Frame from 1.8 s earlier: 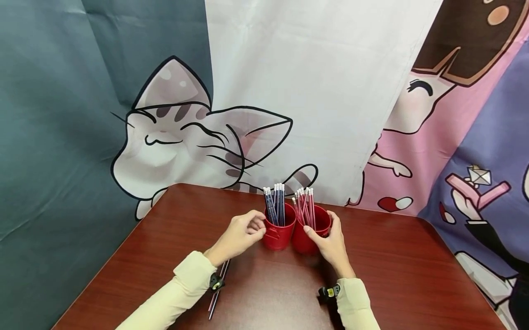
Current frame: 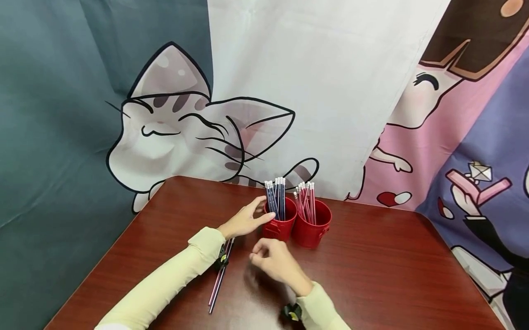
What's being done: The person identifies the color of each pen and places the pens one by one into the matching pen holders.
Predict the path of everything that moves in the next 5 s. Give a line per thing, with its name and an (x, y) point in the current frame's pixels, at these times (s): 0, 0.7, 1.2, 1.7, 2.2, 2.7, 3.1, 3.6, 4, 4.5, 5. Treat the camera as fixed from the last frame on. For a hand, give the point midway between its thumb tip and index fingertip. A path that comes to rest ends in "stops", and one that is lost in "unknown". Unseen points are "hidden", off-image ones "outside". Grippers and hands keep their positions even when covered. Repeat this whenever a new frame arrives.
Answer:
dark blue pencil: (222, 274) (222, 275) (263, 284) (280, 291) (286, 251) (293, 203) (290, 185) (287, 202) (285, 205) hidden hidden
right hand: (253, 256) (232, 243) (253, 262) (265, 270) (282, 231) (297, 184) (294, 167) (289, 187) (285, 197) (282, 205) (283, 207)

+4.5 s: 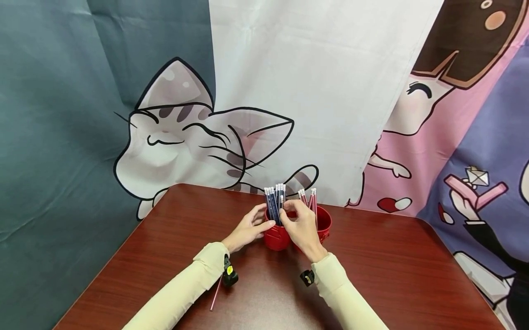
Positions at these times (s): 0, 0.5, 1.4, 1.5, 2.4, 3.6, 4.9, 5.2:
pink pencil: (222, 275) (222, 275) (222, 275) (222, 275) (221, 276) (281, 220) (307, 204) (309, 208)
left hand: (270, 214) (270, 215) (244, 236) (237, 241) (227, 262) (282, 207) (308, 197) (308, 200)
right hand: (282, 209) (283, 212) (317, 216) stops

